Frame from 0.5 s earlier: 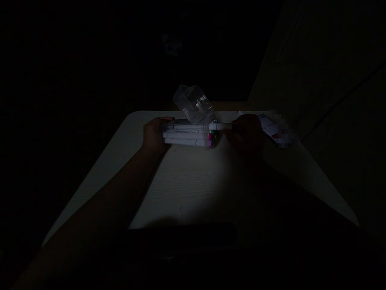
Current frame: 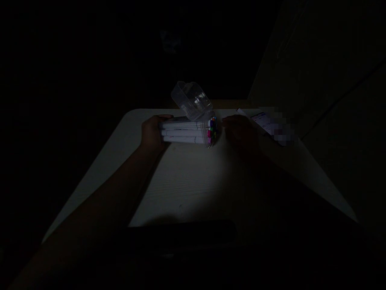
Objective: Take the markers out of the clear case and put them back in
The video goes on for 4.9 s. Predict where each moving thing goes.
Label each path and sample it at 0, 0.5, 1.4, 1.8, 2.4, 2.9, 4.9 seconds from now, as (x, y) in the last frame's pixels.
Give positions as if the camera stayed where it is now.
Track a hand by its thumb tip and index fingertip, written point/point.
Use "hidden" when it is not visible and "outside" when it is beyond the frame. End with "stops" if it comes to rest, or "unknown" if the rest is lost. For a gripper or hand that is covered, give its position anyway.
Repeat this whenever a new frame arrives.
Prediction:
clear plastic marker case with hinged lid: (189, 130) (189, 130) (189, 130) (189, 130) (189, 130) (189, 130) (196, 123)
white marker with red cap: (244, 115) (244, 115) (240, 117) (240, 119) (233, 119) (248, 119) (188, 119)
left hand: (164, 119)/(169, 117) (164, 119)/(169, 117) (164, 119)/(169, 117) (164, 119)/(170, 117) (165, 119)/(170, 117) (164, 119)/(169, 117) (172, 111)/(177, 120)
right hand: (226, 128)/(218, 124) (241, 131)/(240, 125) (244, 128)/(241, 124) (245, 131)/(242, 126) (242, 119)/(241, 113) (278, 93)/(272, 88) (219, 137)/(216, 109)

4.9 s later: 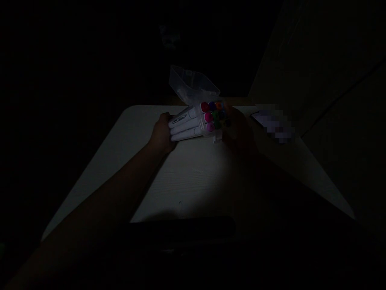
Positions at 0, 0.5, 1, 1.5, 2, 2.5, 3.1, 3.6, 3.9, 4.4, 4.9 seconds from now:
clear plastic marker case with hinged lid: (196, 120) (198, 116) (210, 113) (215, 121) (215, 118) (218, 121) (214, 115) stops
left hand: (172, 107)/(176, 117) (182, 105)/(200, 109) (205, 136)/(200, 108) (218, 149)/(208, 118) (217, 154)/(210, 120) (217, 154)/(212, 123) (214, 151)/(207, 119) stops
right hand: (219, 133)/(216, 106) (216, 135)/(212, 108) (223, 123)/(222, 95) (225, 120)/(231, 93) (218, 128)/(232, 81) (215, 134)/(246, 74) (218, 125)/(215, 89) (209, 129)/(212, 88) (222, 115)/(220, 90) (223, 100)/(212, 90) (226, 105)/(215, 90)

